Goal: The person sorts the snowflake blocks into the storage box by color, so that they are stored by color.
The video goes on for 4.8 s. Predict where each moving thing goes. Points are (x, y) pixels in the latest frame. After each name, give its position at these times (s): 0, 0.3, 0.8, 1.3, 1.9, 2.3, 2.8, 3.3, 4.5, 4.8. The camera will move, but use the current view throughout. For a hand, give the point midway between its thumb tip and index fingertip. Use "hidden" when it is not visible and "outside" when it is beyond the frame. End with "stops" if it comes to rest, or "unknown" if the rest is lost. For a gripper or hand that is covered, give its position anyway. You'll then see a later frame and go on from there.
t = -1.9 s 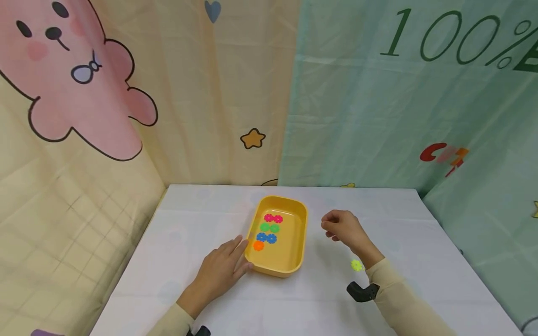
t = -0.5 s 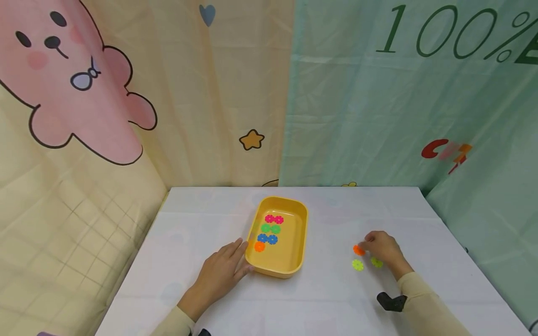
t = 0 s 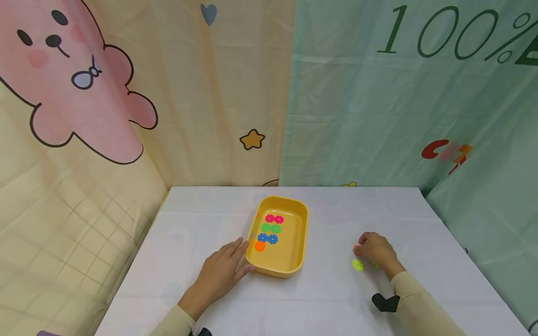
orange snowflake block: (356, 250) (356, 251) (347, 251) (332, 240) (317, 229) (300, 223) (284, 225) (274, 236) (270, 248) (271, 249)
right hand: (359, 249) (358, 251) (346, 250) (329, 237) (315, 226) (298, 220) (281, 223) (273, 234) (272, 242) (275, 237)

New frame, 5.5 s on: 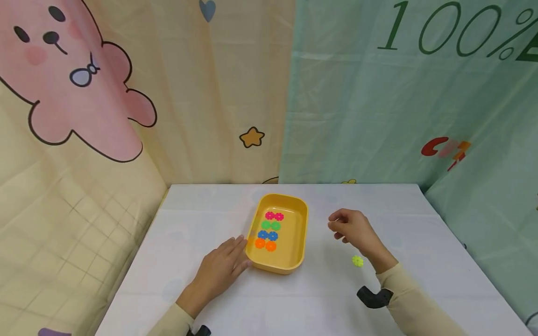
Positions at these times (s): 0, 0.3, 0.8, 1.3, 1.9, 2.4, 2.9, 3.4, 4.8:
neon yellow snowflake block: (377, 258) (377, 258) (377, 258) (377, 258) (376, 256) (376, 257) (376, 256) (374, 259) (328, 232)
right hand: (327, 224) (352, 229) (376, 241) (380, 249) (379, 256) (377, 260) (376, 258) (375, 262) (328, 229)

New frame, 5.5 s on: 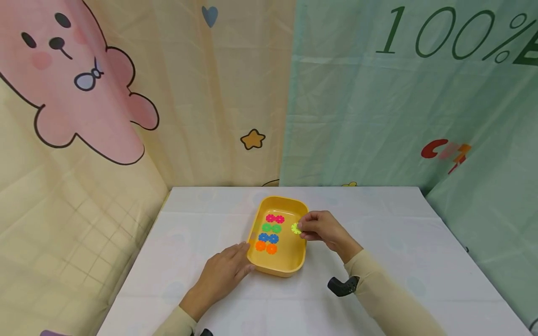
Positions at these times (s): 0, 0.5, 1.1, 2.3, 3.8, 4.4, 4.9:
neon yellow snowflake block: (297, 228) (277, 229) (263, 238) (259, 255) stops
right hand: (296, 226) (277, 228) (263, 236) (259, 253) (362, 241) (365, 252) (360, 257)

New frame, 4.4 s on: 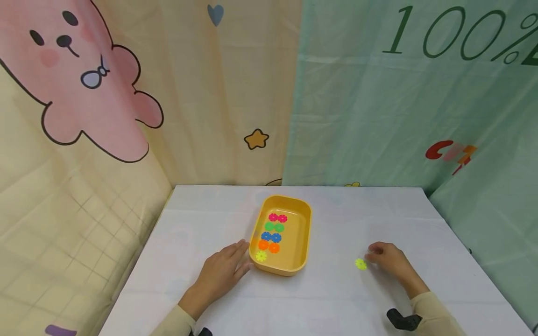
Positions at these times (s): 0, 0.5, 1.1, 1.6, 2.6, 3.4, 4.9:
neon yellow snowflake block: (361, 264) (361, 265) (360, 263) (361, 262) (353, 269) (326, 233) (279, 239)
right hand: (369, 254) (363, 259) (361, 264) (361, 265) (355, 266) (325, 228) (277, 237)

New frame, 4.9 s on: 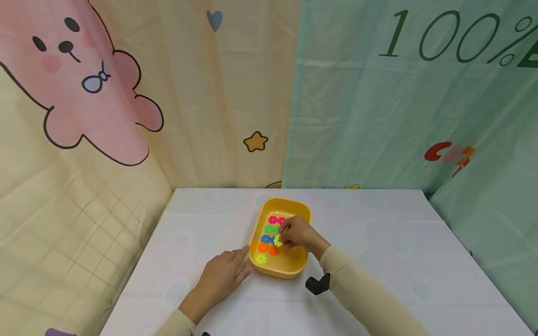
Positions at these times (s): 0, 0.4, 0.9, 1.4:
neon yellow snowflake block: (278, 241) (274, 257) (271, 261) (272, 262)
right hand: (276, 239) (272, 255) (271, 258) (273, 254)

